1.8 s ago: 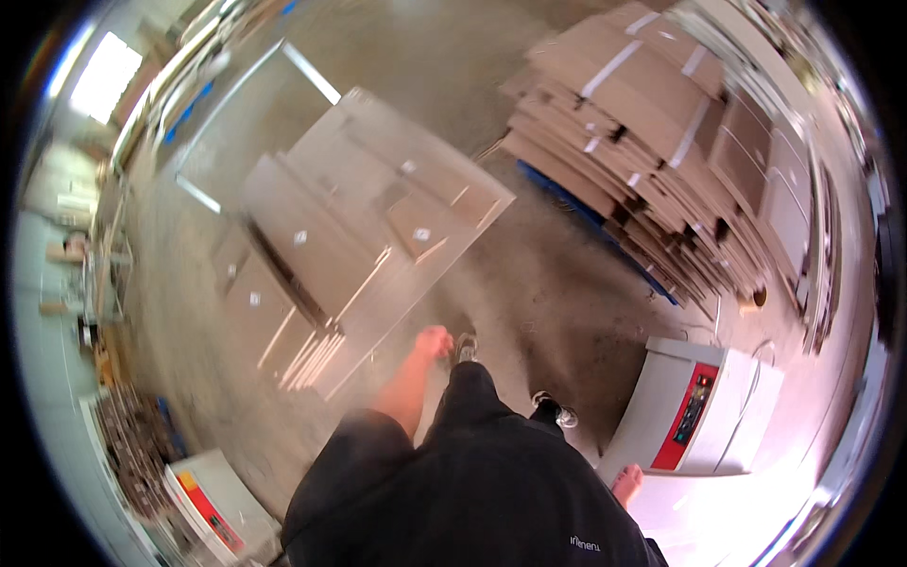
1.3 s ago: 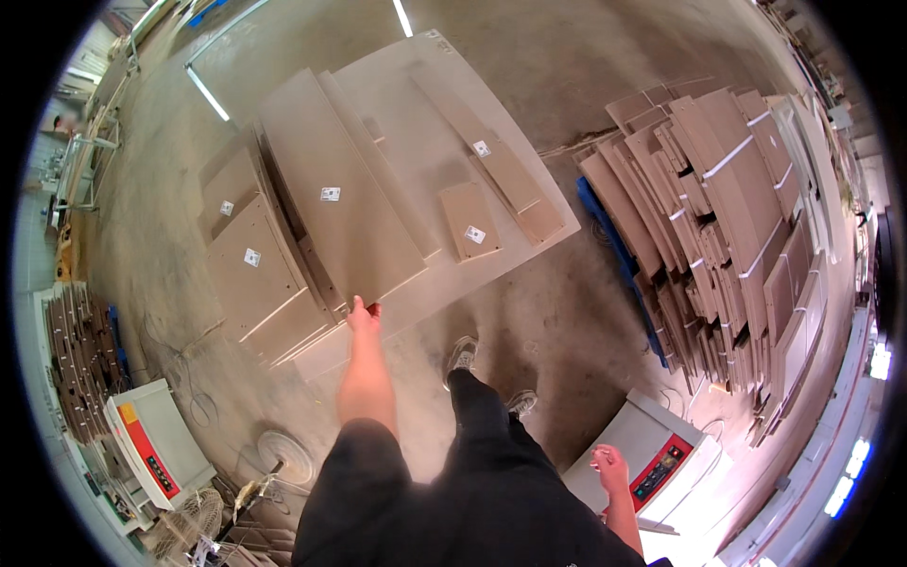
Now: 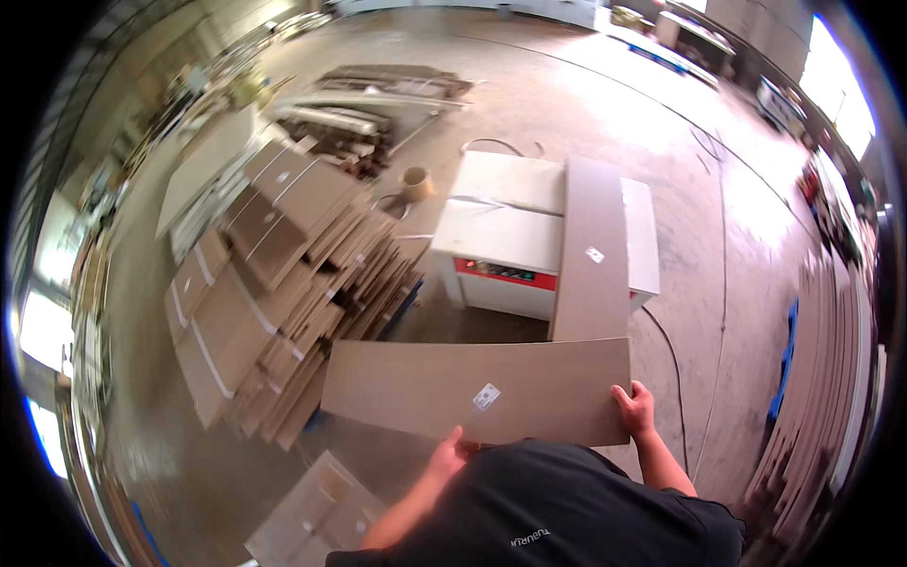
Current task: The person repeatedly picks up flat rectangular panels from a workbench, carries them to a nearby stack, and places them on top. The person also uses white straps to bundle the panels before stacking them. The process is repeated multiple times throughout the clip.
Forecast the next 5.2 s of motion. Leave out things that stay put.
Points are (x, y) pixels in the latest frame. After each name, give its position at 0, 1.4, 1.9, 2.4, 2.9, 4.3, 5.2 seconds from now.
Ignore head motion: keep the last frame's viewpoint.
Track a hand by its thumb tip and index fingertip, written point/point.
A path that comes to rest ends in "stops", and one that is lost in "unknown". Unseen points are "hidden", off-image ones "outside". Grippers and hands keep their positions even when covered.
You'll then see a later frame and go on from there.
long brown labeled panel bundle: (479, 391) (584, 252) (584, 257) (584, 266) (586, 290) (592, 249) (592, 249)
white plastic strap: (482, 201) (482, 201) (482, 201) (482, 201) (480, 215) (545, 182) (575, 167)
left hand: (459, 425)/(471, 425) (559, 263)/(550, 240) (565, 261)/(559, 249) (565, 271)/(560, 256) (475, 227)/(470, 226) (456, 114)/(464, 111) (507, 125)/(509, 120)
right hand: (616, 386)/(620, 392) (584, 358)/(581, 379) (593, 357)/(584, 379) (587, 372)/(573, 385) (595, 393)/(592, 404) (633, 243)/(631, 246) (630, 246)/(632, 252)

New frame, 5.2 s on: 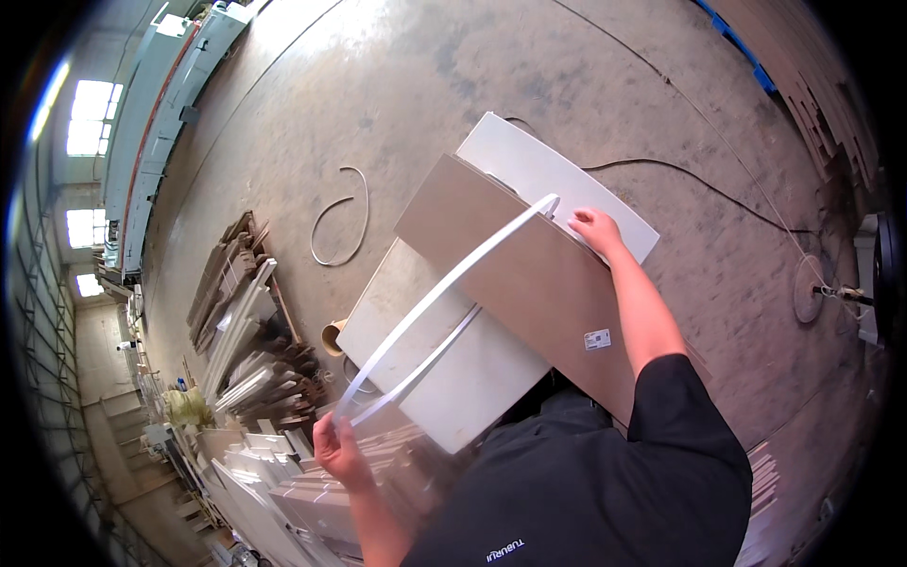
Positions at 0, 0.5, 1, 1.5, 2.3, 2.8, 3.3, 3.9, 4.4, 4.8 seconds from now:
long brown labeled panel bundle: (546, 283) (554, 289) (552, 290) (558, 299) (562, 298) (563, 314) (509, 264) (478, 240) stops
white plastic strap: (432, 295) (483, 272) (511, 261) (511, 261) (511, 261) (505, 262) (433, 203) (409, 184) stops
white plastic strap: hidden hidden hidden hidden hidden hidden hidden (431, 363) (404, 388) (387, 406)
left hand: (346, 423)/(336, 415) (425, 357)/(417, 342) (478, 406)/(474, 389) (480, 424)/(480, 411) (488, 437)/(488, 423) (527, 454)/(527, 440) (503, 453)/(503, 440) (418, 407)/(414, 412) (357, 428)/(357, 427) (391, 418)/(396, 407)
right hand: (572, 221)/(577, 215) (645, 311)/(652, 316) (646, 309)/(653, 314) (577, 327)/(567, 322) (668, 396)/(658, 394) (650, 416)/(647, 413) (599, 351)/(595, 351) (586, 353)/(604, 342) (559, 365)/(567, 340) (419, 415)/(399, 413)

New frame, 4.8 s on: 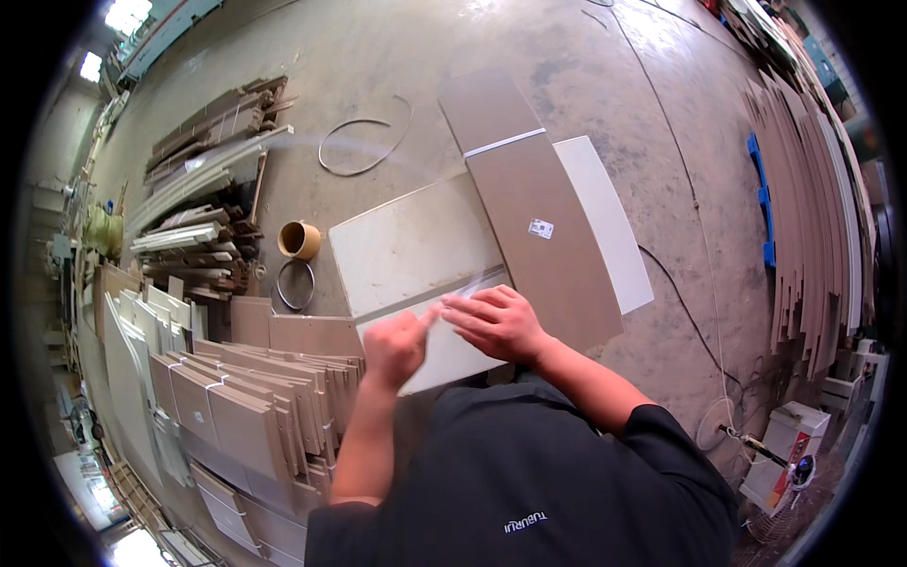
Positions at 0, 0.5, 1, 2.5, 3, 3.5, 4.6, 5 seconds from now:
long brown labeled panel bundle: (531, 215) (531, 215) (531, 215) (552, 214) (534, 236) (539, 253) (527, 378) (527, 378)
white plastic strap: (446, 299) (514, 284) (521, 267) (564, 278) (564, 278) (564, 278) hidden hidden
left hand: (419, 319)/(435, 309) (308, 334)/(297, 312) (401, 313)/(366, 288) unknown
right hand: (463, 325)/(450, 312) (639, 260)/(637, 256) (599, 231)/(596, 230) (602, 320)/(610, 317) (603, 306)/(609, 306) (604, 309)/(610, 293) (525, 405)/(526, 399) (495, 410)/(496, 402)

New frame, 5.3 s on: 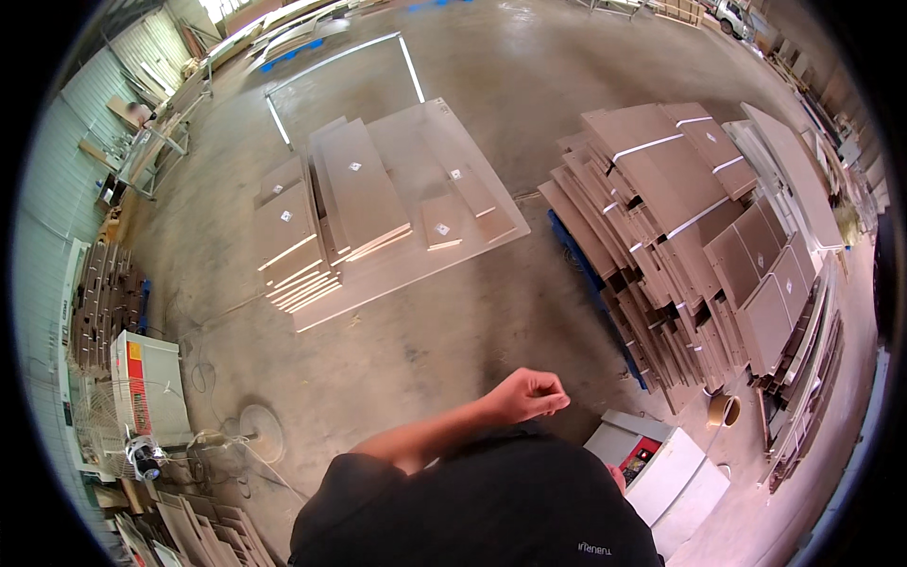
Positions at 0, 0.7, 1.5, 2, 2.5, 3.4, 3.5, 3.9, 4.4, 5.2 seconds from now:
short strapped brown panel bundle: (713, 145) (713, 145) (713, 145) (713, 148) (717, 154) (677, 176) (677, 169) (651, 168) (526, 167) (453, 186)
left hand: (565, 405)/(564, 408) (739, 271)/(788, 340) (627, 230)/(624, 236) (570, 243)/(561, 248) (577, 250)/(566, 260) (644, 174)/(643, 186) (632, 180)/(632, 192) (613, 191)/(605, 202) (495, 224)/(497, 238) (453, 237)/(450, 239)
right hand: (606, 468)/(602, 469) (607, 450)/(604, 452) (710, 222)/(708, 225) (737, 197)/(744, 215) (744, 197)/(745, 217) (689, 208)/(687, 212) (718, 213)/(715, 218) (703, 214)/(691, 227) (586, 182)/(593, 191) (502, 211)/(506, 217)

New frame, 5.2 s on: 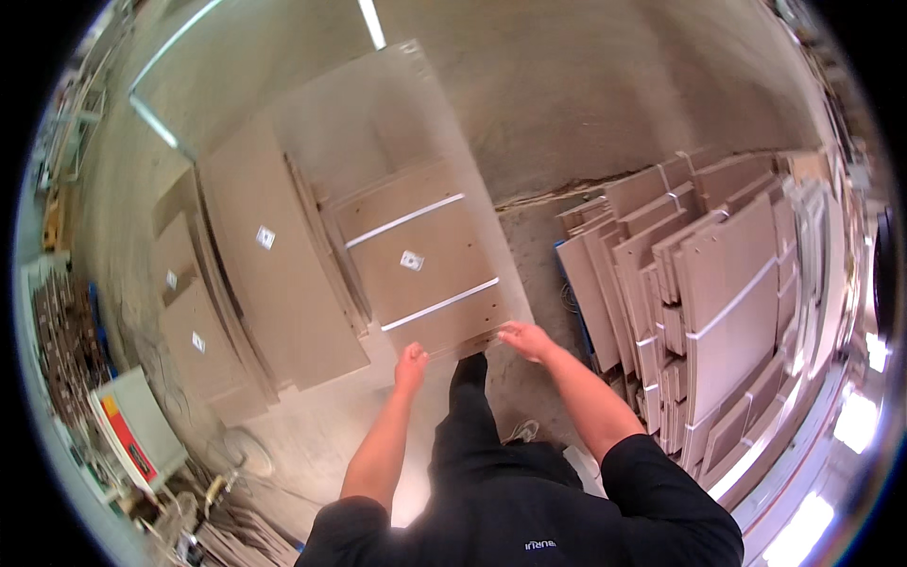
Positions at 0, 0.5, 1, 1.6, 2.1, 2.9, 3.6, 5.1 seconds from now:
long brown labeled panel bundle: hidden outside outside outside outside outside outside (778, 262)
white plastic strap: hidden hidden outside outside outside outside outside (803, 243)
white plastic strap: hidden hidden outside outside outside outside outside (761, 274)
left hand: (425, 352)/(419, 346) (442, 395)/(441, 396) (537, 463)/(533, 459) (555, 542)/(553, 536) outside/(531, 565) (537, 560)/(531, 551) outside/(520, 540) (671, 285)/(655, 294)
right hand: (499, 335)/(502, 329) (555, 477)/(547, 477) (482, 555)/(475, 551) outside outside outside outside/(619, 560) (774, 275)/(769, 282)

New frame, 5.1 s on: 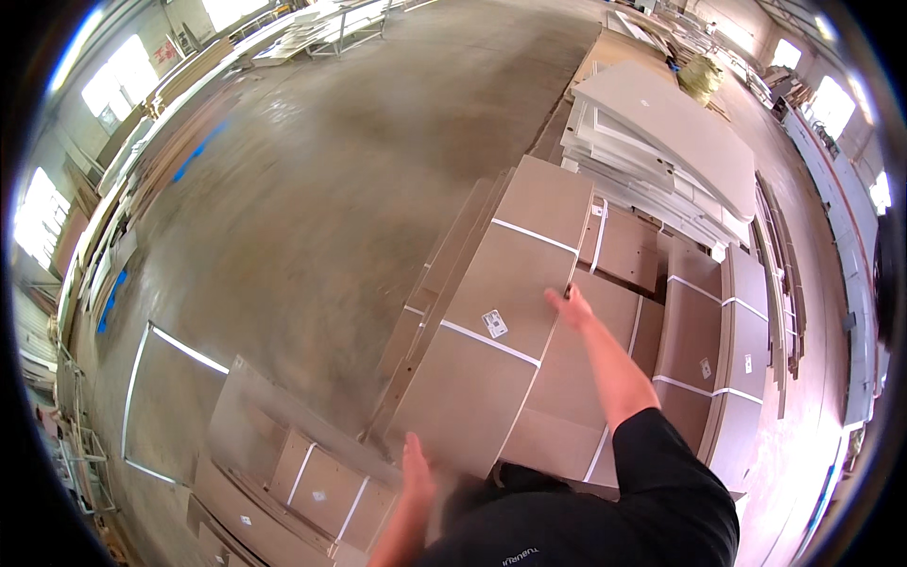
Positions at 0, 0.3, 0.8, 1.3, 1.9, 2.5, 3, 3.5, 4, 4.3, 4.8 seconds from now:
long brown labeled panel bundle: (499, 312) (500, 304) (502, 303) (495, 343) stops
white plastic strap: (490, 343) (491, 334) (495, 325) (494, 333) (494, 333) hidden hidden hidden hidden hidden hidden
long brown labeled panels: (255, 524) (255, 524) (255, 524) (255, 524) (255, 524) (265, 526) (257, 524) (245, 520) (253, 522) (260, 526) (282, 540)
left hand: (407, 439)/(424, 440) (446, 450)/(456, 464) (459, 441)/(470, 452) (454, 551)/(455, 552) outside outside outside outside outside outside outside
right hand: (547, 291)/(570, 285) (532, 333)/(560, 312) (535, 321)/(557, 308) (539, 452)/(533, 443) (429, 547)/(436, 543) (340, 554)/(349, 542) (322, 552)/(323, 539) (315, 558)/(320, 544) (319, 552)/(327, 546) (331, 550)/(337, 547) outside

